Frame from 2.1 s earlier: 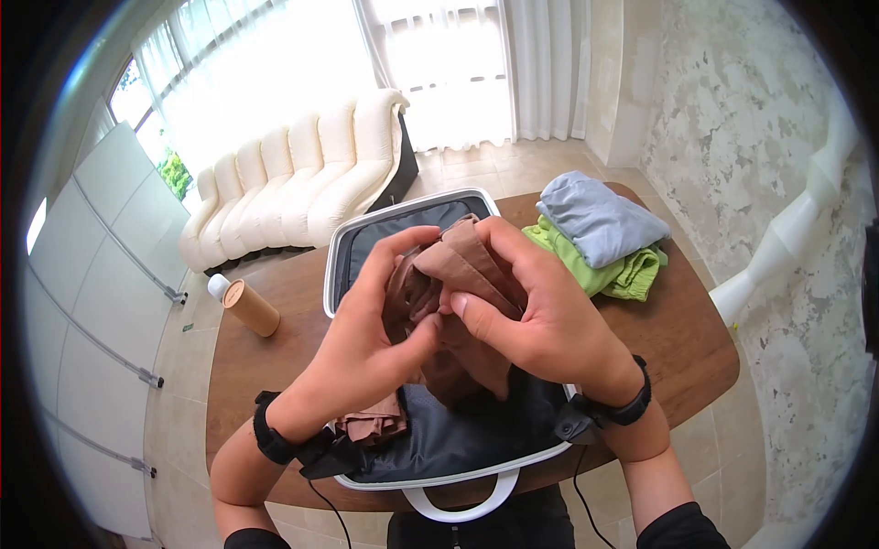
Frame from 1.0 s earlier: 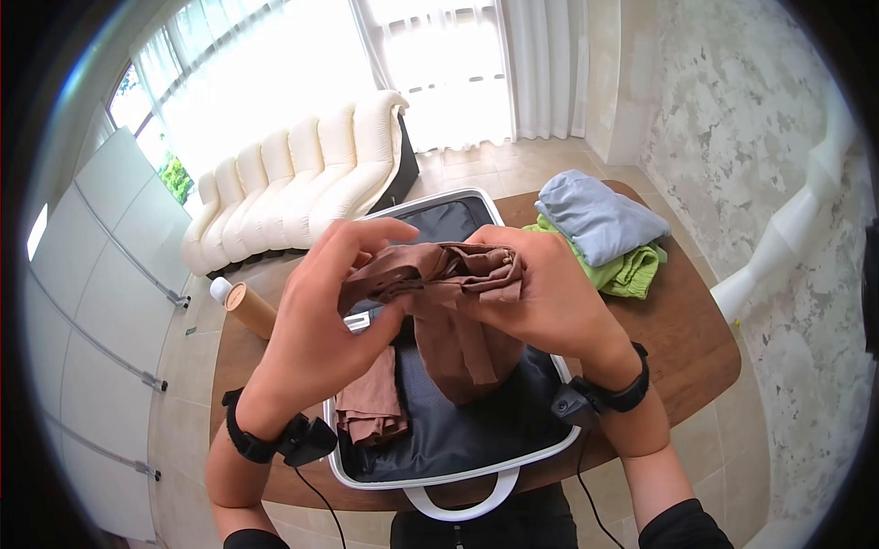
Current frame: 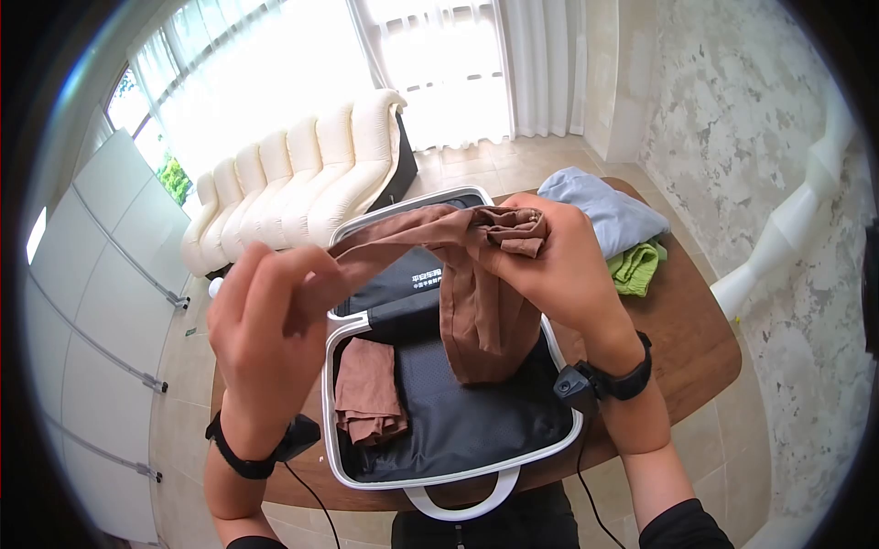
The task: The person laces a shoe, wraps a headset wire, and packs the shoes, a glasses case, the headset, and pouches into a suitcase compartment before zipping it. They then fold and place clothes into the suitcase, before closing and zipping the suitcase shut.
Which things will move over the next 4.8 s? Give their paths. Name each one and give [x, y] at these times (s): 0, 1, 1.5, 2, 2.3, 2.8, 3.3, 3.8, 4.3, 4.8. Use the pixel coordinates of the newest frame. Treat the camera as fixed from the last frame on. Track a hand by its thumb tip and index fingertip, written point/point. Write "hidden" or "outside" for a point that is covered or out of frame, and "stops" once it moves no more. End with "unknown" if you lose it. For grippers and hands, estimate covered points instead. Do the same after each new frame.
brown garment with white button: [474, 277] [512, 258] [494, 301] [451, 275] [443, 265] [448, 273] [446, 289] [459, 292] [487, 307] [479, 311]
left hand: [313, 289]/[330, 272] [462, 358]/[428, 245] [481, 309]/[485, 279] [428, 261]/[420, 223] [414, 249]/[407, 214] [413, 260]/[411, 228] [392, 271]/[398, 238] [412, 283]/[414, 244] [441, 321]/[433, 233] [413, 296]/[419, 262]
right hand: [478, 246]/[491, 232] [528, 211]/[528, 199] [502, 276]/[497, 252] [484, 270]/[491, 195] [492, 247]/[506, 205] [501, 263]/[504, 219] [477, 327]/[450, 264] [494, 269]/[477, 256] [507, 268]/[493, 254] [513, 266]/[503, 241]

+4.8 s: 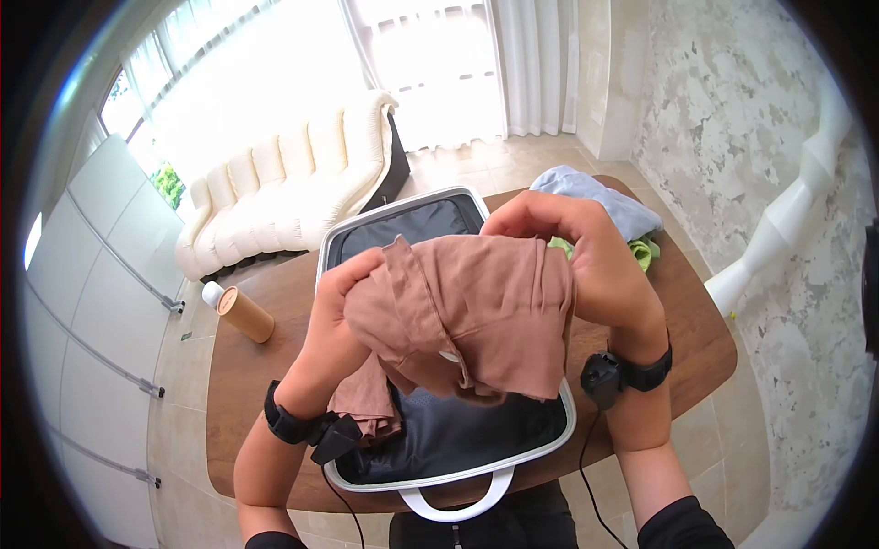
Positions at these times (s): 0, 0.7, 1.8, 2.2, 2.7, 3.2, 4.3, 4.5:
brown garment with white button: [467, 313] [430, 313] [416, 291] [436, 283] [448, 264] [440, 271] [395, 267] [401, 258]
left hand: [401, 298]/[407, 264] [370, 275]/[375, 242] [350, 271]/[346, 228] [358, 278]/[363, 240] [399, 280]/[416, 264] [391, 284]/[391, 249] [403, 273]/[401, 241] [413, 290]/[399, 236]
right hand: [500, 267]/[489, 241] [491, 304]/[461, 230] [460, 306]/[433, 256] [474, 272]/[455, 241] [475, 272]/[464, 229] [485, 279]/[467, 223] [432, 298]/[424, 251] [437, 301]/[425, 239]

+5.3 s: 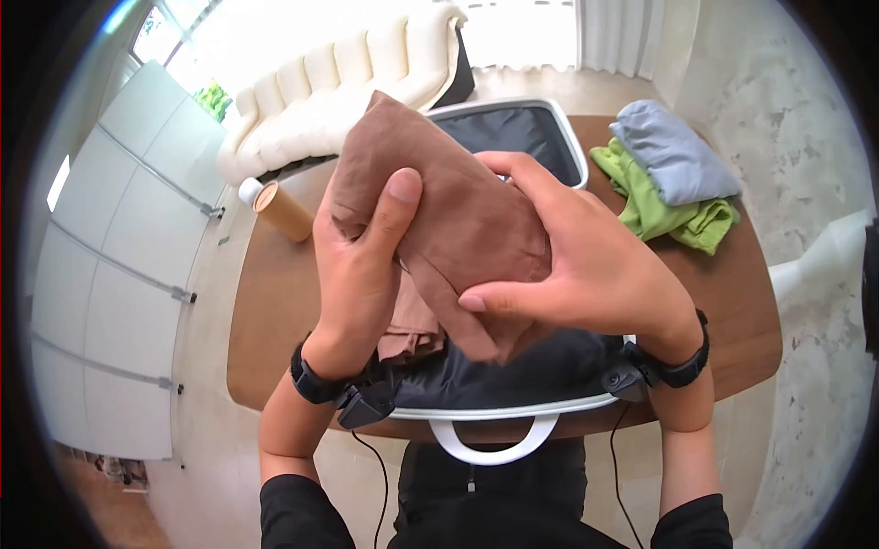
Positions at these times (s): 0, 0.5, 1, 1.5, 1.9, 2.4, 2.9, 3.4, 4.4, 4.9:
brown garment with white button: [446, 222] [423, 363] [438, 366] [436, 368] [437, 369] [438, 372] [448, 372] [455, 368] [480, 373] [501, 352]
left hand: [403, 177]/[396, 145] [393, 359]/[371, 319] [379, 367]/[372, 336] [373, 369]/[385, 342] [413, 391]/[417, 365] [426, 407]/[423, 378] [404, 399]/[423, 376] [410, 394]/[419, 365] [473, 391]/[497, 345] [785, 105]/[765, 85]
right hand: [478, 294]/[480, 175] [493, 359]/[479, 338] [495, 339]/[501, 325] [501, 384]/[472, 347] [514, 406]/[480, 379] [511, 402]/[498, 380] [511, 402]/[517, 384] [522, 350]/[514, 317] [674, 182]/[672, 169] [697, 165]/[718, 159]

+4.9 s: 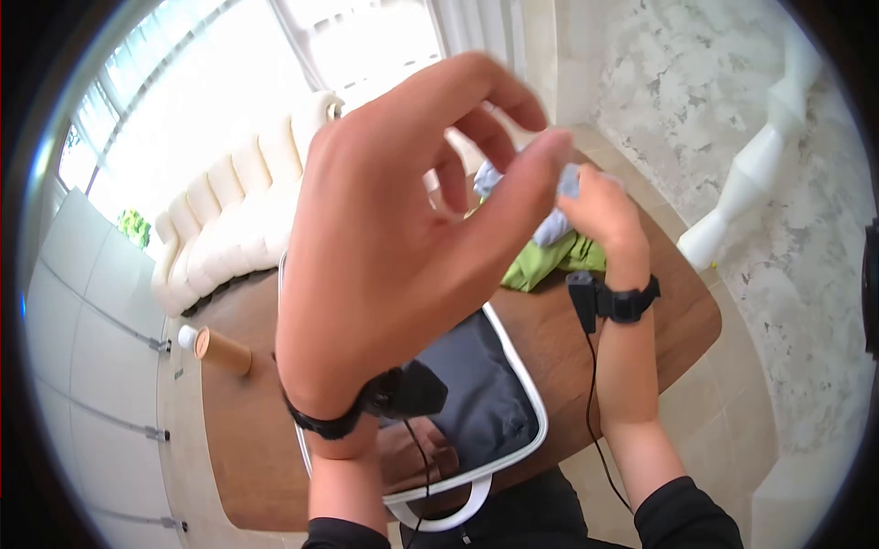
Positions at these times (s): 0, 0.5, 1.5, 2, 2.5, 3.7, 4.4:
light blue shirt: [552, 203] [538, 186] [531, 175] [541, 188] [535, 152] [497, 199] [506, 204]
left hand: [547, 165]/[526, 149] [421, 179]/[409, 182] [441, 175]/[430, 180] [463, 178]/[448, 177] [460, 197]/[440, 102] [345, 153]/[333, 150] [451, 210]/[450, 199]
right hand: [556, 199]/[579, 179] [555, 206]/[591, 185] [579, 173]/[578, 167] [549, 205]/[574, 187] [617, 126]/[595, 86] [609, 146]/[588, 124] [594, 130]/[572, 110]

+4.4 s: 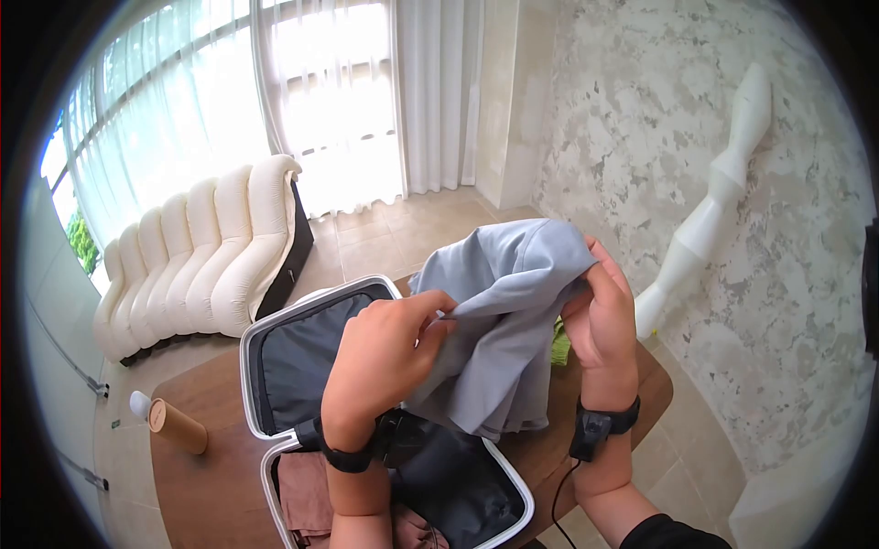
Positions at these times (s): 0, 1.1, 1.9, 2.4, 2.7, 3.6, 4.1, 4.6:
light blue shirt: [497, 318] [507, 338] [512, 366] [566, 327] [574, 334] [458, 350] [465, 336] [499, 332]
left hand: [451, 326]/[448, 314] [420, 304]/[400, 249] [476, 310]/[473, 282] [473, 362]/[464, 278] [441, 332]/[462, 290] [369, 285]/[371, 259] [352, 277]/[359, 232] [367, 273]/[373, 253]
right hand: [580, 253]/[561, 232] [562, 279]/[546, 262] [490, 360]/[504, 279] [585, 269]/[587, 235] [558, 296]/[560, 258] [506, 355]/[487, 301] [544, 278]/[534, 270] [671, 259]/[646, 226]

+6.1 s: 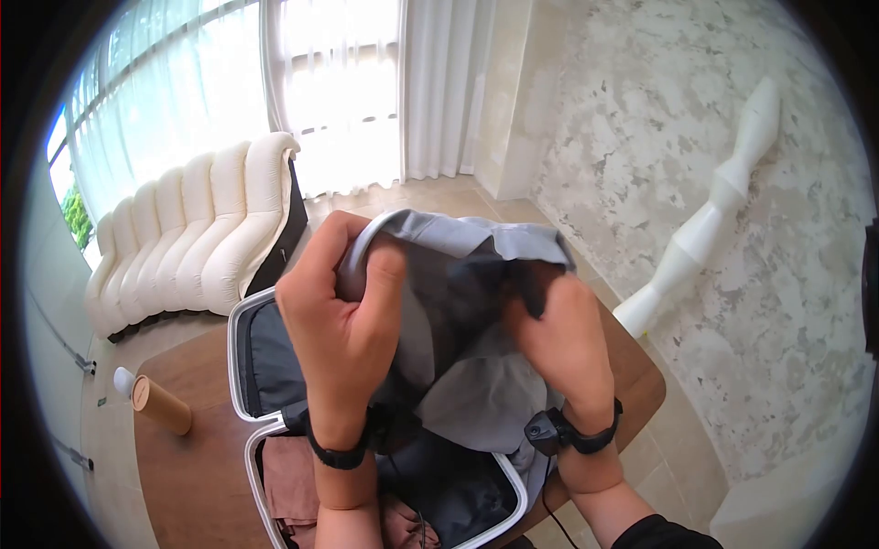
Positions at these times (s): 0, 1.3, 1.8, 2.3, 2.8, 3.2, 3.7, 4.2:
light blue shirt: [470, 323] hidden outside [392, 431] [372, 457] [380, 449] [386, 468] [386, 464]

